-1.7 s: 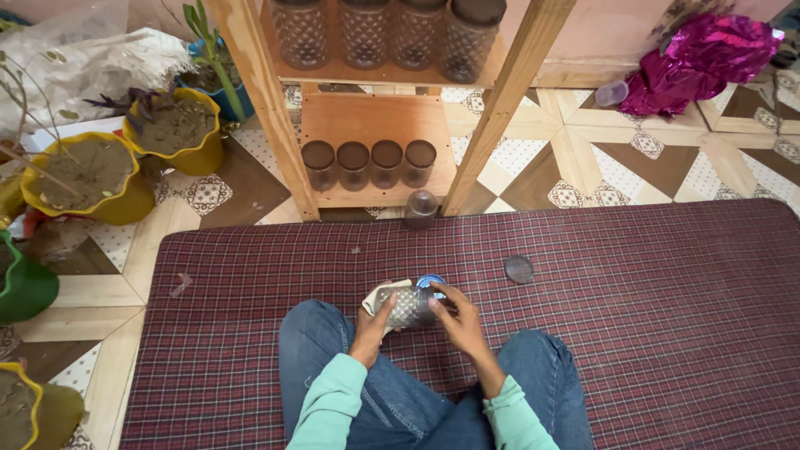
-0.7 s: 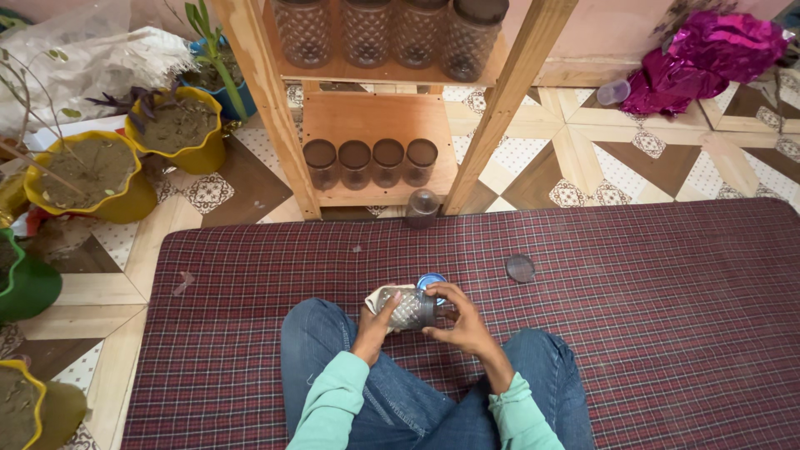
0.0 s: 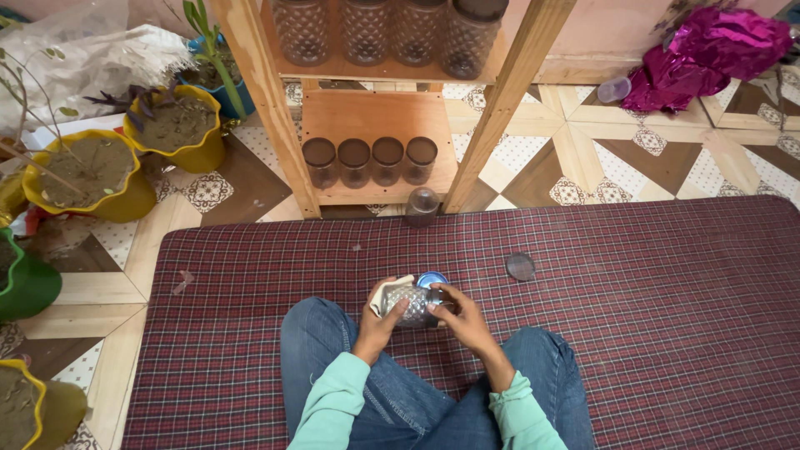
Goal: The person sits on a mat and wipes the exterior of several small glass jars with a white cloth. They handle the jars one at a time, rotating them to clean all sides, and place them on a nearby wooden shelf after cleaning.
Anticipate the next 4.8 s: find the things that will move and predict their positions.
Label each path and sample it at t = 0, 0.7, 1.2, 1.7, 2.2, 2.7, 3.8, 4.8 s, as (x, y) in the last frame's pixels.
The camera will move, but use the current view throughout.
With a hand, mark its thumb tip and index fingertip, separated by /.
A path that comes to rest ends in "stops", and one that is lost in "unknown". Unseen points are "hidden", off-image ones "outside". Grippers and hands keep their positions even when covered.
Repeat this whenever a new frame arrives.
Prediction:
textured clear jar with dark lid: (412, 307) (409, 304) (428, 297) (418, 304) (416, 300) (422, 296) (411, 310) (417, 292)
left hand: (407, 301)/(397, 280) (395, 294)/(397, 281) (377, 290)/(387, 289) (385, 292)/(399, 288) (384, 292)/(397, 289) (390, 293)/(402, 281) (381, 290)/(396, 290) (377, 289)/(392, 284)
right hand: (431, 308)/(431, 286) (434, 302)/(432, 290) (429, 317)/(443, 281) (416, 320)/(433, 285) (428, 322)/(437, 278) (438, 307)/(442, 285) (418, 327)/(427, 290) (411, 320)/(440, 283)

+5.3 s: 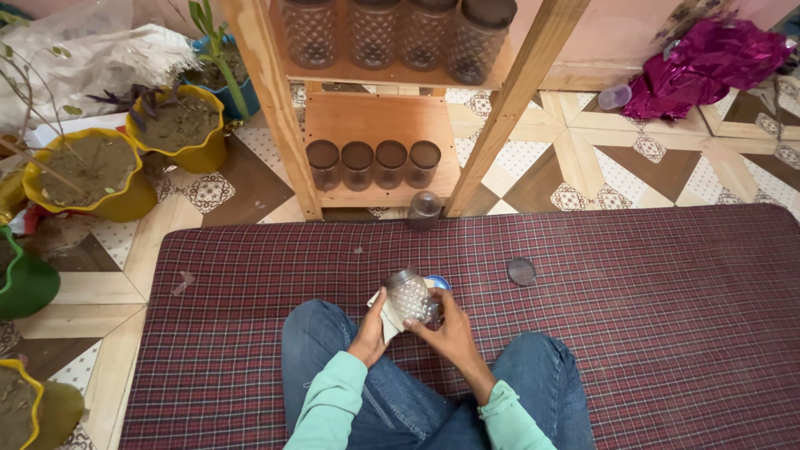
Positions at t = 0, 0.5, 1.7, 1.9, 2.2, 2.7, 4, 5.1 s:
textured clear jar with dark lid: (412, 297) (406, 297) (419, 315) (425, 323) (430, 308) (419, 304) (450, 277) (454, 276)
white cloth: (386, 315) (387, 312) (417, 351) (411, 355) (397, 313) (388, 292) (400, 293) (409, 304)
left hand: (381, 288)/(405, 291) (397, 300)/(406, 290) (405, 304)/(423, 311) (411, 309)/(416, 314) (405, 299)/(413, 299) (404, 300)/(404, 293) (390, 296)/(397, 295) (400, 298)/(403, 295)
right hand: (406, 323)/(431, 288) (415, 317)/(426, 289) (440, 302)/(444, 279) (444, 302)/(436, 284) (441, 303)/(449, 273) (423, 325)/(434, 284) (478, 283)/(474, 276) (492, 282)/(464, 275)

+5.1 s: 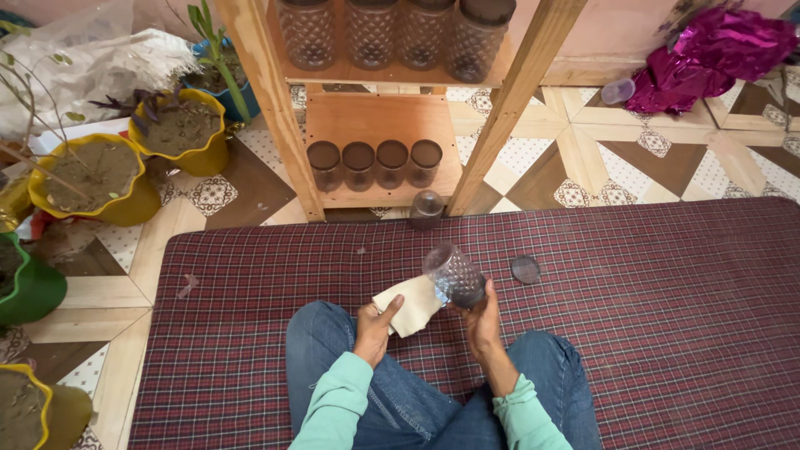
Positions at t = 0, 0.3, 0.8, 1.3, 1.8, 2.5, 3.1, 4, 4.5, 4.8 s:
textured clear jar with dark lid: (454, 276) (454, 278) (451, 282) (450, 282) (439, 289) (420, 290) (406, 295) (397, 305) (398, 308) (406, 307)
white cloth: (410, 305) (414, 305) (411, 303) (415, 304) (407, 311) (394, 312) (378, 306) (371, 300) stops
left hand: (400, 299)/(403, 296) (398, 298)/(408, 294) (406, 302)/(407, 293) (413, 313)/(412, 295) (401, 305)/(403, 290) (390, 303)/(400, 293) (391, 302)/(395, 287) (395, 302)/(391, 287) (382, 301)/(386, 288) (388, 302)/(390, 287)
right hand: (492, 282)/(464, 275) (492, 283)/(467, 276) (488, 283)/(454, 281) (487, 282)/(456, 279) (477, 286)/(450, 286) (446, 295)/(444, 287) (405, 328)/(433, 290) (399, 331)/(416, 301) (427, 305)/(411, 317) (437, 293)/(413, 310)

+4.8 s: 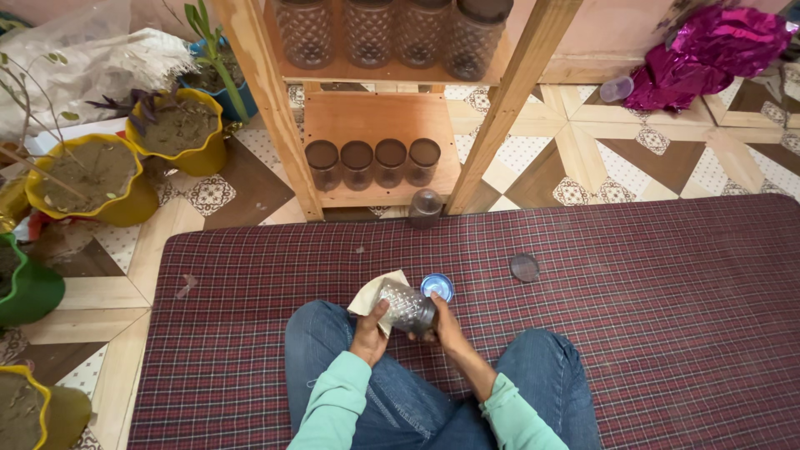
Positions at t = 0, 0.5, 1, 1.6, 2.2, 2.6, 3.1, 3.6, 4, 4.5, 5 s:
white cloth: (372, 296) (382, 297) (380, 298) (389, 300) (385, 310) (383, 311) (379, 311) (380, 309) (379, 311) (379, 305) (383, 302)
left hand: (386, 302)/(389, 287) (397, 302)/(399, 286) (388, 301)/(399, 292) (393, 305)/(401, 294) (377, 290)/(394, 286) (372, 288)/(389, 287) (372, 287)/(388, 287) (372, 288)/(388, 289) (368, 289)/(380, 290) (372, 288)/(394, 291) (383, 289)/(402, 281)
right hand: (436, 293)/(412, 310) (449, 290)/(427, 317) (426, 308)/(438, 286) (410, 330)/(424, 284) (413, 330)/(423, 291) (412, 323)/(432, 283) (416, 335)/(420, 291) (418, 337)/(413, 297) (417, 336)/(413, 296) (425, 335)/(412, 295) (423, 329)/(432, 294)

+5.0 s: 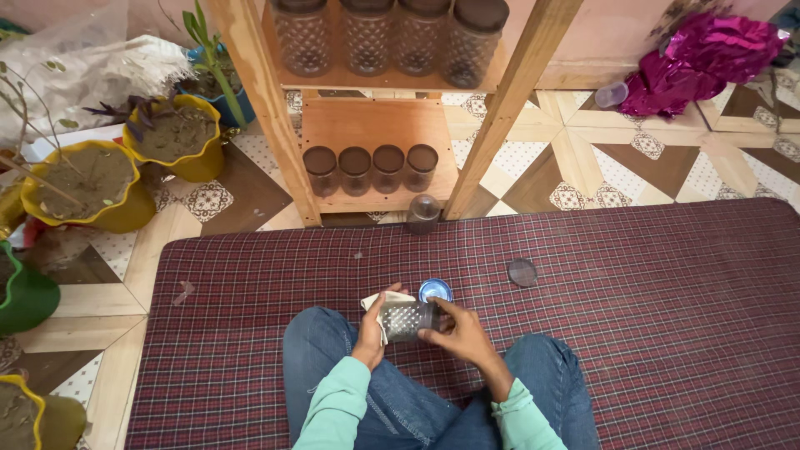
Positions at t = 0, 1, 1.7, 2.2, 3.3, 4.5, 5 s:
textured clear jar with dark lid: (409, 321) (411, 314) (408, 303) (404, 303) (425, 301) (420, 65) (420, 42)
white cloth: (381, 306) (382, 308) (378, 312) (379, 311) (397, 333) (352, 305) (357, 302)
left hand: (381, 293)/(400, 286) (382, 292)/(400, 288) (361, 288)/(390, 283) (384, 294)/(403, 292) (402, 299)/(405, 314) (361, 294)/(350, 300) (363, 292)/(355, 298)
right hand: (422, 334)/(430, 298) (419, 333)/(431, 290) (408, 334)/(432, 296) (409, 323)/(418, 308) (413, 322)/(441, 296) (396, 72)/(453, 38) (408, 91)/(437, 61)

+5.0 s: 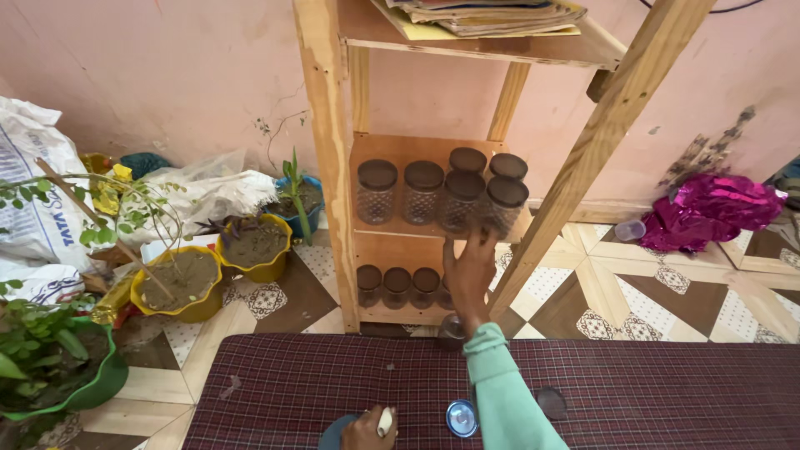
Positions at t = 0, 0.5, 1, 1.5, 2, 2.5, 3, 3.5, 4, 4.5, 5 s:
white cloth: (385, 421) (384, 421) (382, 428) (399, 413) (401, 402) (401, 404) (396, 403) (427, 445) (416, 437) (423, 439) (427, 449)
small clear open jar: (451, 331) (451, 331) (451, 331) (451, 331) (451, 331) (448, 333) (467, 385) (454, 416) (438, 435) (450, 439) (449, 443)
dark round lid: (550, 404) (550, 404) (550, 404) (561, 413) (539, 424) (514, 436) (485, 449) outside outside outside outside
left hand: (392, 411)/(383, 417) (394, 412)/(384, 411) (393, 417)/(381, 417) (397, 398)/(402, 394) (394, 400)/(402, 392) (398, 400)/(410, 393) (408, 400)/(408, 397) (420, 421)/(436, 423) (418, 415)/(436, 422) (427, 423)/(435, 423) (434, 428)/(445, 434)
right hand: (448, 237)/(472, 217) (494, 411)/(509, 391) outside/(475, 420) (521, 420)/(546, 401) (486, 386)/(487, 377) (435, 340)/(458, 313) (477, 407)/(476, 400) (451, 443)/(457, 425) outside/(459, 423) (498, 420)/(485, 423) (481, 425)/(477, 415)

